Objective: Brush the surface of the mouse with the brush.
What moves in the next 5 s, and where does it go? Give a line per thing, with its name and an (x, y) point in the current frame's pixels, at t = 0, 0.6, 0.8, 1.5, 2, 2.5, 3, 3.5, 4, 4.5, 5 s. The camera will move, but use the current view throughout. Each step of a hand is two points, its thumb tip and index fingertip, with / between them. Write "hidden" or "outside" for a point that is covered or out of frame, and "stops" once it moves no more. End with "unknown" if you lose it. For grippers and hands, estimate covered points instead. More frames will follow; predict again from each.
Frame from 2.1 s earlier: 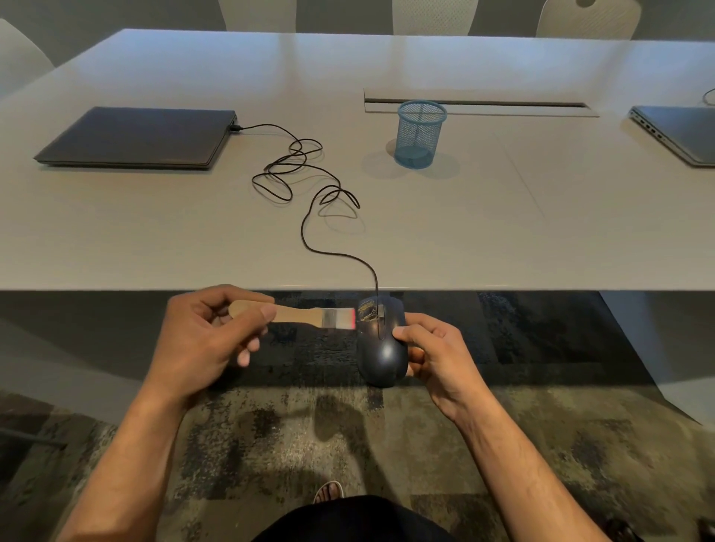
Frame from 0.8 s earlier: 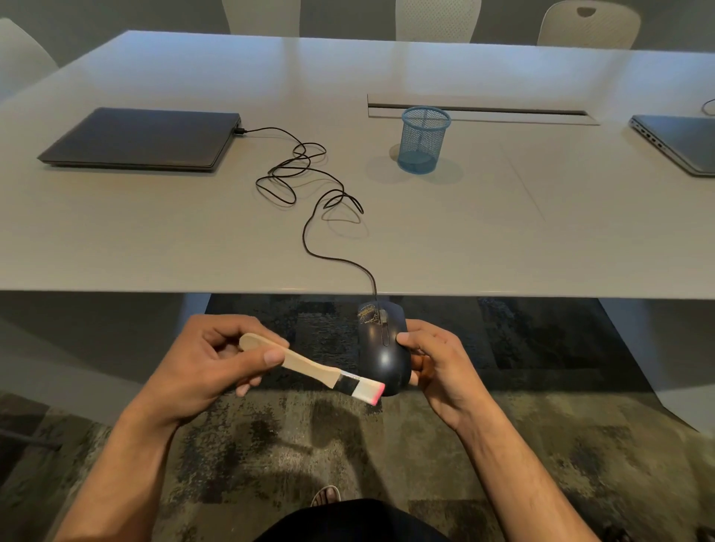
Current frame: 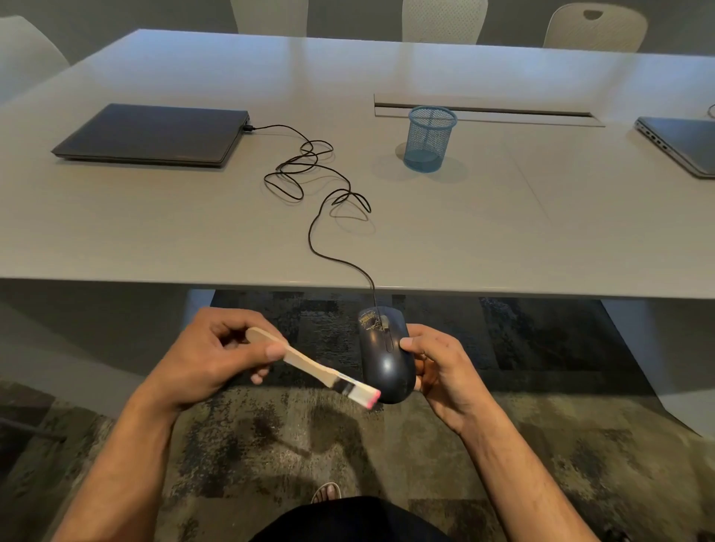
black wired mouse: (387, 354) (385, 362) (384, 364) (385, 364) (383, 365) (379, 369) (378, 371) (379, 372) (382, 373) (381, 374) (387, 371)
wooden brush with pink-tipped bristles: (314, 369) (318, 312) (350, 320) (314, 298) (329, 298) (331, 309) (329, 305) (318, 297) (340, 316) (338, 309) (339, 310)
left hand: (287, 347)/(287, 347) (294, 302)/(297, 296) (330, 306)/(328, 301) (302, 282)/(301, 285) (315, 281)/(313, 282) (316, 291)/(315, 291) (317, 289)/(314, 290) (312, 281)/(308, 284) (326, 296)/(324, 296) (328, 292)/(325, 294) (321, 291)/(319, 291)
right hand: (399, 344)/(382, 336) (398, 351)/(382, 339) (396, 352)/(380, 340) (398, 353)/(382, 341) (394, 356)/(379, 342) (391, 356)/(376, 343) (389, 359)/(373, 346) (391, 359)/(376, 345) (393, 360)/(378, 345) (395, 363)/(380, 347) (400, 359)/(383, 344)

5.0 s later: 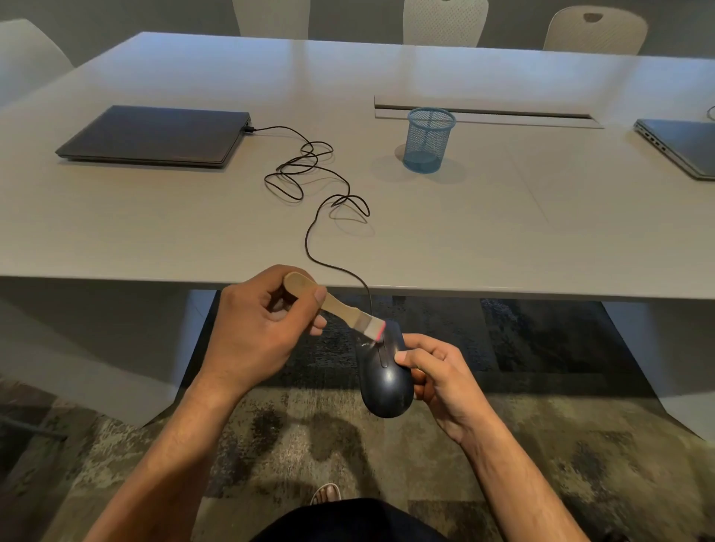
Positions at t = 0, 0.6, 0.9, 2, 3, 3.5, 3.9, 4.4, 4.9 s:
black wired mouse: (384, 369) (388, 363) (386, 363) (392, 353) (394, 356) (386, 356) (385, 358) (389, 352) (392, 328)
wooden brush with pink-tipped bristles: (336, 307) (305, 307) (331, 316) (324, 312) (305, 296) (335, 277) (334, 282) (340, 279) (310, 259)
left hand: (319, 289)/(317, 289) (292, 292)/(290, 291) (310, 296)/(309, 294) (305, 306)/(304, 303) (280, 284)/(282, 281) (327, 263)/(319, 267) (330, 267)/(320, 270) (327, 261)/(320, 264) (290, 242)/(287, 244)
right hand: (398, 357)/(380, 343) (400, 352)/(383, 338) (398, 353)/(382, 339) (407, 344)/(390, 330) (408, 347)/(391, 331) (399, 345)/(383, 332) (397, 347)/(382, 334) (402, 341)/(387, 327) (403, 315)/(391, 305)

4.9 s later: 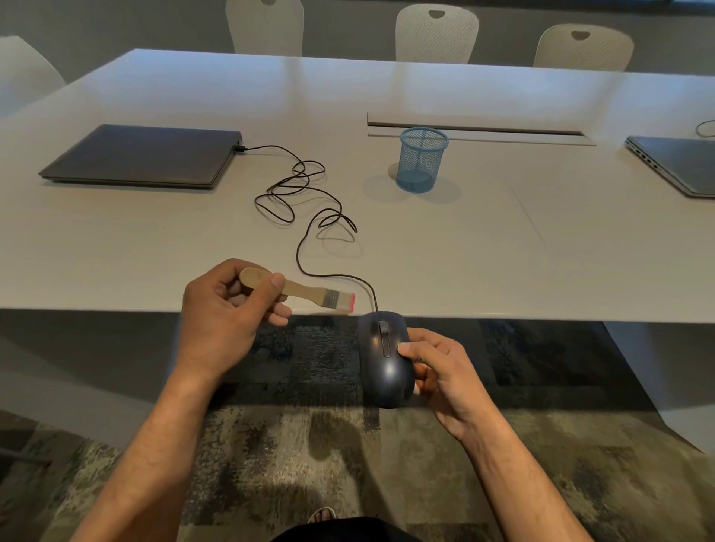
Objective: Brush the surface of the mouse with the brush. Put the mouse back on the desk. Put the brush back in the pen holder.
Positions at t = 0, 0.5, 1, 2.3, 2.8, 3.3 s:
black wired mouse: (385, 359) (377, 279) (364, 234) stops
wooden brush with pink-tipped bristles: (298, 291) (278, 255) (270, 239) (375, 125) (414, 112) (418, 146)
left hand: (277, 275)/(274, 276) (251, 248)/(253, 248) (244, 231)/(245, 233) (355, 110)/(357, 116) (404, 90)/(404, 98) (390, 117)/(378, 113)
right hand: (397, 347)/(384, 336) (387, 268)/(383, 273) (373, 222)/(370, 220) (410, 216)/(424, 209) (407, 222)/(422, 221) (404, 222)/(423, 215)

